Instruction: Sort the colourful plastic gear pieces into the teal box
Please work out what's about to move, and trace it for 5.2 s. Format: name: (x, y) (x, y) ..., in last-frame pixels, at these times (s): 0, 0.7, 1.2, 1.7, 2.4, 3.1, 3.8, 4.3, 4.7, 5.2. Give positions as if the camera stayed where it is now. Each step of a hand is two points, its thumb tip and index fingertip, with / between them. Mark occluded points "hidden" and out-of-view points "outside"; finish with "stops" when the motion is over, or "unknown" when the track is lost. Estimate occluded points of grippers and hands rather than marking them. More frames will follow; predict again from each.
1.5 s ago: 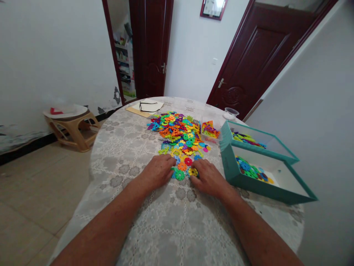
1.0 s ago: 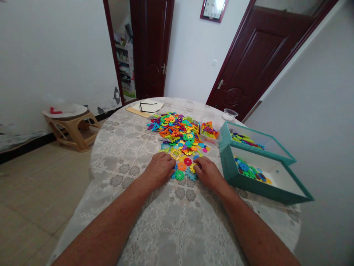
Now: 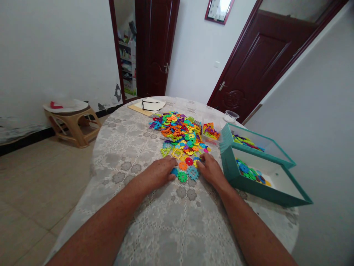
bunch of yellow, blue and red gears: (199, 162) (188, 162) (185, 164) (184, 168) (182, 167) (189, 166) (192, 168) hidden hidden hidden
light blue square piece: (192, 173) (192, 173) (192, 173) (192, 173) (192, 173) (192, 173) (192, 173) (192, 173) (192, 173) (195, 180)
left hand: (172, 177)/(177, 170) (171, 177)/(176, 172) (169, 166)/(175, 166) (173, 170)/(177, 169) (172, 170)/(179, 169) (185, 166)/(192, 159) (182, 159)/(182, 154) (158, 151)/(162, 148) (165, 161)/(170, 153) (164, 170)/(169, 166)
right hand: (199, 161)/(199, 159) (189, 161)/(188, 156) (185, 165)/(185, 157) (183, 171)/(184, 165) (180, 172)/(182, 167) (190, 166)/(184, 159) (192, 162)/(188, 159) unknown

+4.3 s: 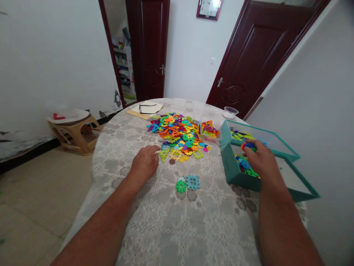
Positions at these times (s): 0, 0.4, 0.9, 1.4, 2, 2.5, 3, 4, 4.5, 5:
light blue square piece: (192, 182) (192, 182) (193, 181) (192, 176) (191, 164) (217, 147) (249, 126) hidden hidden hidden
left hand: (156, 154)/(161, 150) (164, 163)/(168, 155) (163, 172)/(168, 167) (167, 167)/(177, 154) (169, 166)/(181, 152) (166, 162)/(172, 152) (164, 162)/(170, 150) (167, 161)/(170, 149) (165, 166)/(168, 152) (167, 168)/(169, 154)

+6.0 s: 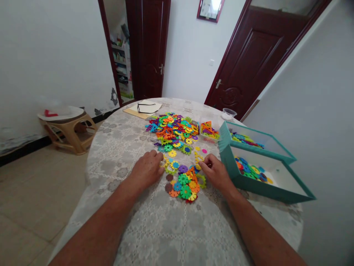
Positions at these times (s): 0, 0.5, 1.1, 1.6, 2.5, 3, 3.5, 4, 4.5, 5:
orange triangle piece: (191, 174) (191, 174) (191, 174) (194, 171) (196, 165) (193, 157) hidden hidden hidden hidden
lime green square frame piece: hidden hidden hidden (166, 162) (161, 162) (163, 159) (160, 155) (164, 159) (168, 166) (180, 171)
lime green frame piece: (201, 181) (201, 181) (201, 181) (201, 181) (201, 181) (201, 181) (201, 181) (202, 183) (184, 163) (183, 172)
left hand: (163, 167)/(163, 162) (161, 167)/(167, 159) (171, 169)/(173, 171) (164, 156)/(164, 160) (157, 158)/(158, 156) (160, 163)/(162, 156) (160, 159)/(159, 160) (164, 158)/(165, 155) (172, 165)/(171, 165) (181, 174)/(185, 171)
right hand: (200, 162)/(204, 165) (202, 162)/(200, 159) (197, 177)/(196, 170) (201, 174)/(199, 177) (202, 168)/(195, 163) (201, 159)/(195, 155) unknown

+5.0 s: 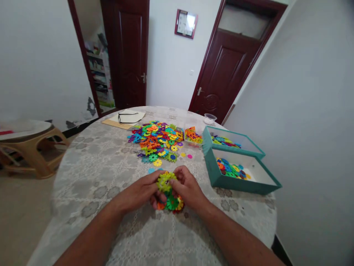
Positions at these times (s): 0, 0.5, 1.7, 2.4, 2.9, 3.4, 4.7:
lime green square frame piece: (165, 182) (188, 181) hidden hidden hidden hidden hidden
lime green frame piece: (168, 182) (190, 181) hidden hidden hidden hidden hidden
red square piece: hidden hidden hidden (184, 175) (172, 182) (170, 180) (231, 135)
left hand: (166, 185)/(170, 181) (166, 201)/(172, 183) (160, 193)/(162, 189) (161, 187)/(163, 181) (167, 186)/(166, 184) (165, 183)/(165, 184) (151, 200)/(157, 190)
right hand: (169, 181)/(172, 175) (190, 181)/(185, 176) (170, 198)/(167, 180) (187, 167)/(184, 167) (177, 177)/(172, 172) (176, 181)/(170, 174) (233, 139)/(233, 132)

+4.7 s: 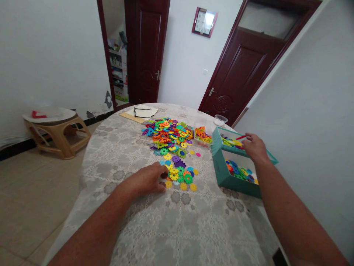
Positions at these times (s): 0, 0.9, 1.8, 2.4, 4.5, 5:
bunch of yellow and green gears: (179, 175) (179, 175) (179, 175) (176, 175) (248, 153) hidden
left hand: (162, 188)/(166, 181) (160, 184)/(165, 181) (162, 177)/(165, 179) (166, 177)/(169, 177) (168, 175)/(172, 173) (168, 180)/(173, 173)
right hand: (244, 141)/(244, 135) (187, 161)/(185, 162) (223, 151)/(220, 147) (174, 192)/(179, 167) (242, 150)/(239, 150) (230, 154)/(227, 152)

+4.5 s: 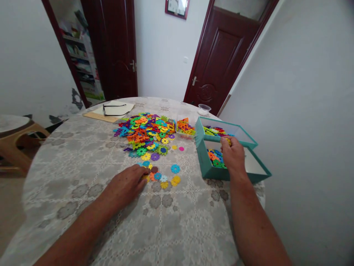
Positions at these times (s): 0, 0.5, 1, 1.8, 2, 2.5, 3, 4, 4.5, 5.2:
bunch of small yellow gears: (175, 180) (175, 180) (175, 181) (157, 186) (158, 185) (155, 176) (157, 177) (163, 180) (170, 177) hidden
left hand: (145, 179)/(151, 175) (145, 185)/(151, 176) (146, 177)/(150, 178) (144, 174)/(147, 166) (144, 172)/(147, 166) (144, 171)/(148, 170) (144, 169)/(148, 167) (159, 178)/(166, 170) (155, 173)/(157, 169) (155, 180)/(159, 171)
right hand: (223, 139)/(220, 139) (210, 146)/(208, 143) (176, 183)/(175, 183) (163, 184)/(159, 181) (158, 192)/(156, 175) (163, 180)/(157, 176) (162, 178)/(156, 174) (164, 175)/(160, 172) (166, 172)/(164, 168) (210, 149)/(204, 144)

